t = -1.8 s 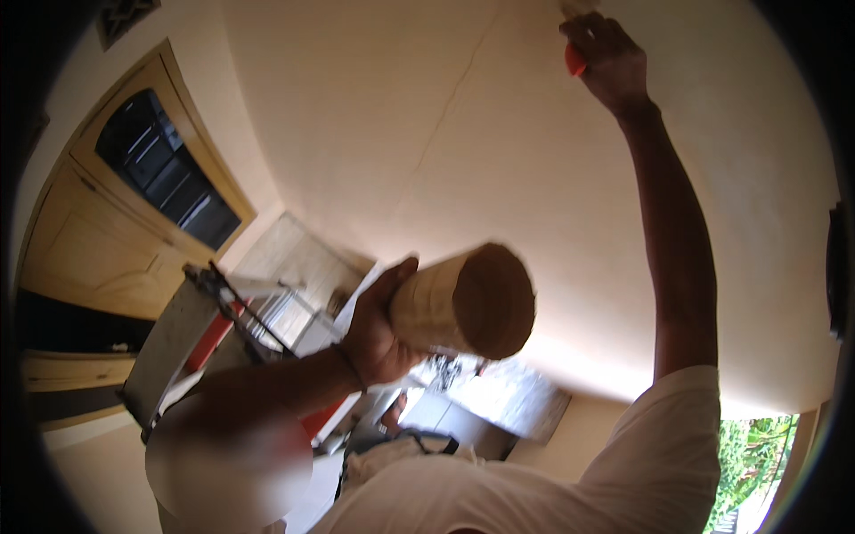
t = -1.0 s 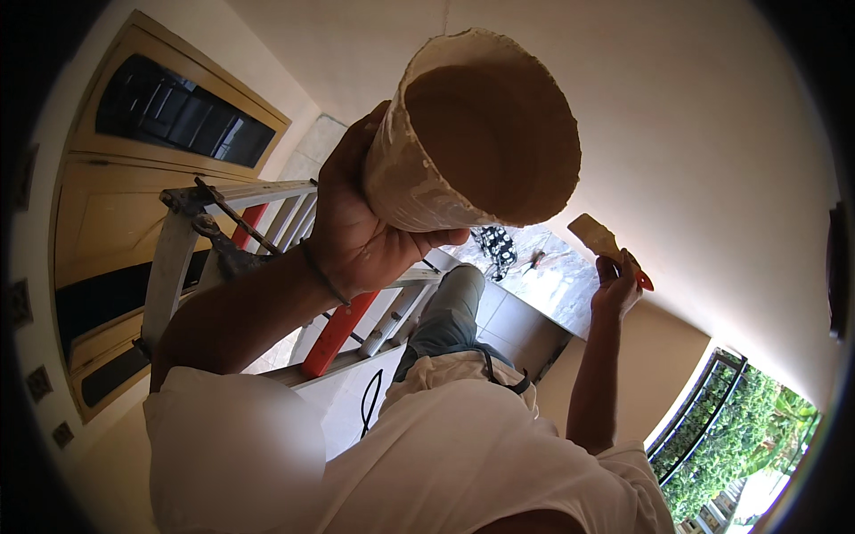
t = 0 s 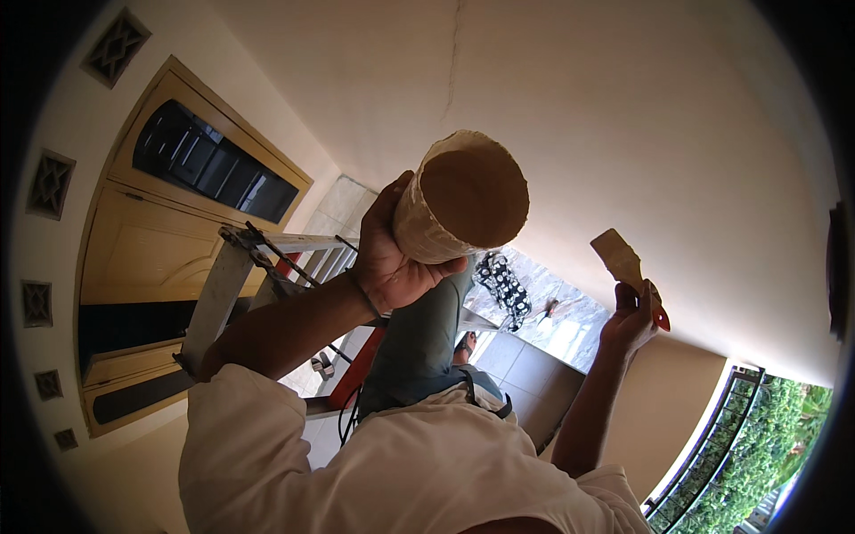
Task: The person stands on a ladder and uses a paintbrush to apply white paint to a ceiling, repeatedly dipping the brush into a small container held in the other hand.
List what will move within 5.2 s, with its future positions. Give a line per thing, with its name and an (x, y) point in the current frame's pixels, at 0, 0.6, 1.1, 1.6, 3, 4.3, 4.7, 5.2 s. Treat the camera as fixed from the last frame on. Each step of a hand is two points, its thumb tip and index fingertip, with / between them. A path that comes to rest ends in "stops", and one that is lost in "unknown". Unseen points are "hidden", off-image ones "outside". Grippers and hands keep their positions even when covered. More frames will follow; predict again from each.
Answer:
paintbrush with red-tipped handle: (631, 276) (659, 233) (637, 262) (588, 232) (580, 245) (754, 131) (788, 187) (788, 185)
small paint-coated cup: (461, 199) (459, 220) (474, 238) (483, 255) (466, 244) (412, 225) (413, 229) (380, 226)
left hand: (396, 179)/(449, 181) (408, 192)/(460, 202) (421, 193)/(477, 204) (429, 202)/(468, 205) (417, 200)/(472, 208) (398, 201)/(442, 206) (406, 202)/(445, 206) (395, 203)/(434, 203)
right hand: (645, 283)/(645, 279) (694, 265)/(701, 250) (665, 296)/(728, 246) (538, 246)/(578, 209) (639, 235)/(636, 231) (759, 139)/(762, 138) (783, 169)/(788, 172) (788, 181)/(790, 179)

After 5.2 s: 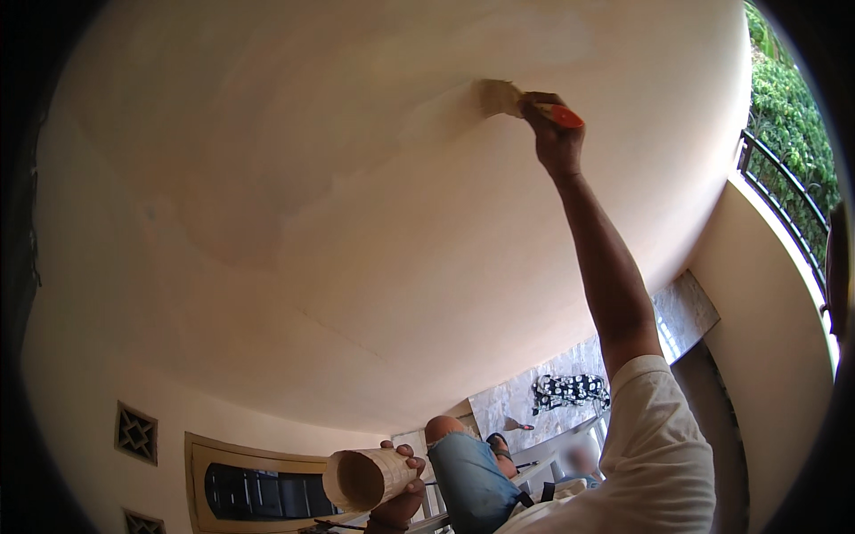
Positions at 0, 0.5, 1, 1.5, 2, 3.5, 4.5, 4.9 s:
paintbrush with red-tipped handle: (529, 105) (474, 129) (588, 58) (457, 116) (515, 78) (342, 218) (386, 140) (523, 34)
small paint-coated cup: (367, 479) (374, 476) (376, 481) (382, 479) (376, 480) (391, 479) (398, 482) (406, 482)
left hand: (365, 462)/(385, 445) (367, 456)/(389, 437) (366, 459)/(391, 441) (366, 454)/(393, 436) (364, 459)/(392, 439) (364, 460)/(399, 439) (371, 458)/(403, 442) (372, 456)/(408, 441)
right hand: (523, 105)/(523, 99) (475, 144)/(466, 135) (585, 55)/(586, 51) (454, 130)/(446, 123) (514, 78)/(514, 73) (347, 237)/(333, 230) (387, 149)/(383, 141) (516, 33)/(519, 27)

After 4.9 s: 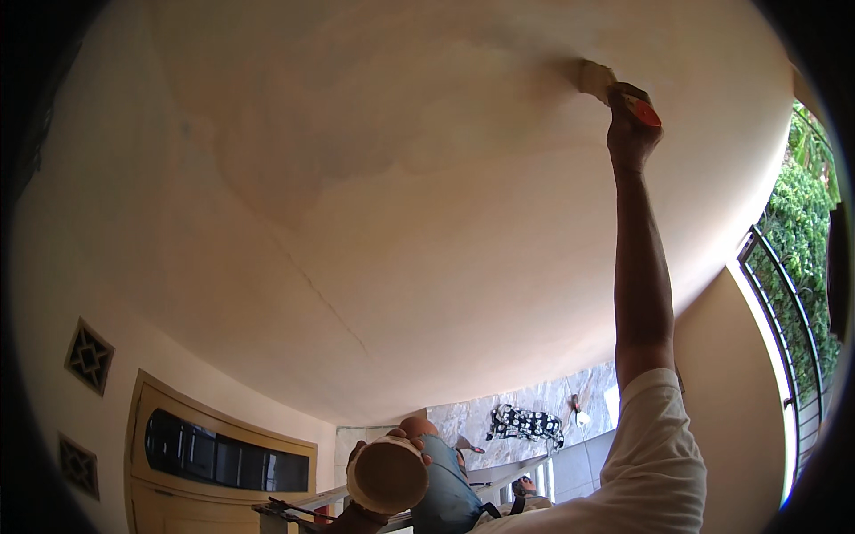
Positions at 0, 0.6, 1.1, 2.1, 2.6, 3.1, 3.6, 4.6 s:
paintbrush with red-tipped handle: (616, 92) (435, 132) (576, 46) (567, 117) (617, 101) (679, 98) (657, 111) (591, 93)
small paint-coated cup: (387, 475) (392, 476) (405, 472) (391, 475) (378, 475) stops
right hand: (610, 88)/(614, 84) (438, 139)/(433, 129) (557, 50)/(553, 43) (558, 125)/(557, 119) (617, 100)/(619, 95) (669, 93)/(672, 90) (645, 106)/(648, 102) (583, 98)/(584, 91)

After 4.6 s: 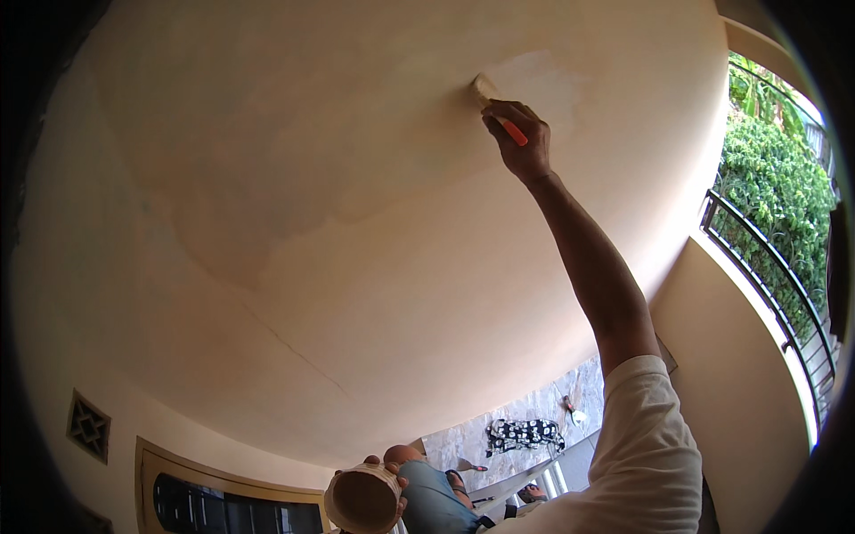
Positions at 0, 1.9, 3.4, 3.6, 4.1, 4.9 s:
paintbrush with red-tipped handle: (497, 109) (562, 53) (578, 147) (606, 150) (407, 182) (433, 136)
left hand: (331, 479)/(370, 462) (364, 482)/(378, 460) (343, 476)/(371, 459) (331, 474)/(367, 462) (328, 470)/(367, 458) (333, 478)/(369, 462)
right hand: (490, 116)/(490, 109) (561, 51)/(562, 47) (575, 153)/(575, 150) (599, 148)/(600, 145) (412, 186)/(407, 181) (432, 134)/(432, 130)

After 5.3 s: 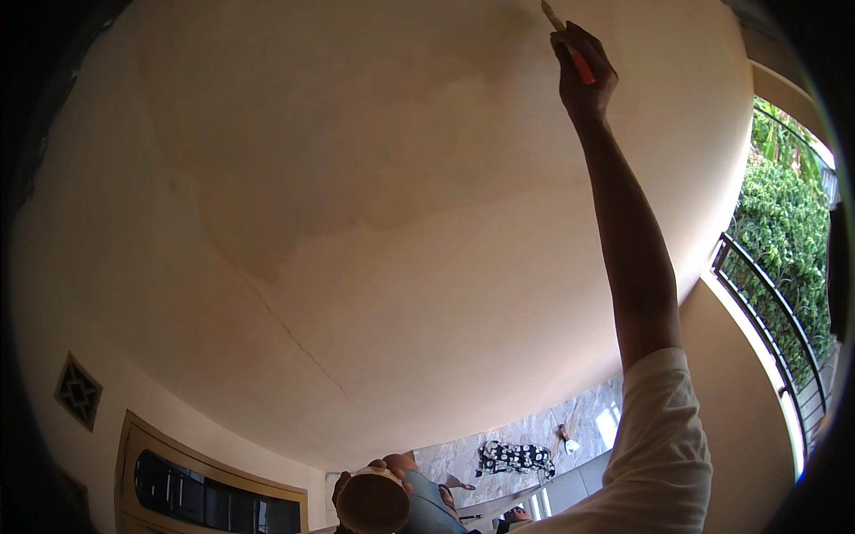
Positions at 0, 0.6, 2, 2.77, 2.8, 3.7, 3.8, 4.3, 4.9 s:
paintbrush with red-tipped handle: (566, 40) (495, 100) (486, 108) (583, 50) (593, 49) (625, 72) (589, 66) (592, 72) (629, 69)
small paint-coated cup: (373, 502) (371, 503) (364, 502) (358, 493) (360, 492) (363, 489) (365, 488) (353, 486) (357, 486)
left hand: (338, 474)/(377, 464) (342, 474)/(377, 464) (336, 475)/(373, 464) (367, 482)/(381, 461) (366, 481)/(382, 460) (340, 471)/(367, 458) (352, 471)/(375, 456) (340, 475)/(365, 457) (326, 466)/(362, 452)
right hand: (553, 42)/(553, 37) (487, 106)/(488, 101) (485, 107)/(488, 103) (577, 37)/(582, 36) (585, 38)/(592, 37) (612, 69)/(615, 67) (584, 66)/(587, 63) (594, 64)/(596, 63) (613, 60)/(616, 63)

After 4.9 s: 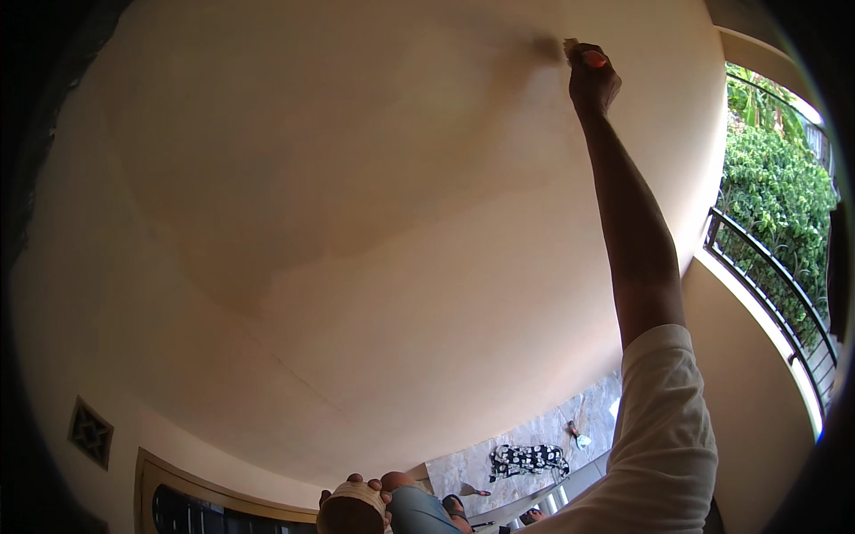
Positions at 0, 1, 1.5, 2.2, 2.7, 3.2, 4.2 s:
paintbrush with red-tipped handle: (583, 55) (577, 123) (578, 113) (614, 136) (581, 184) (569, 183) (577, 180)
small paint-coated cup: (353, 510) (341, 512) (339, 510) (335, 512) (334, 515) (340, 519) (344, 521)
left hand: (321, 492)/(354, 477) (336, 504)/(356, 481) (318, 499)/(350, 478) (318, 497)/(345, 479) (321, 502)/(347, 480) stops
right hand: (563, 49)/(568, 51) (576, 125)/(578, 122) (573, 121)/(573, 118) (601, 140)/(601, 139) (575, 184)/(580, 180) (566, 178)/(568, 175) (570, 185)/(571, 184)

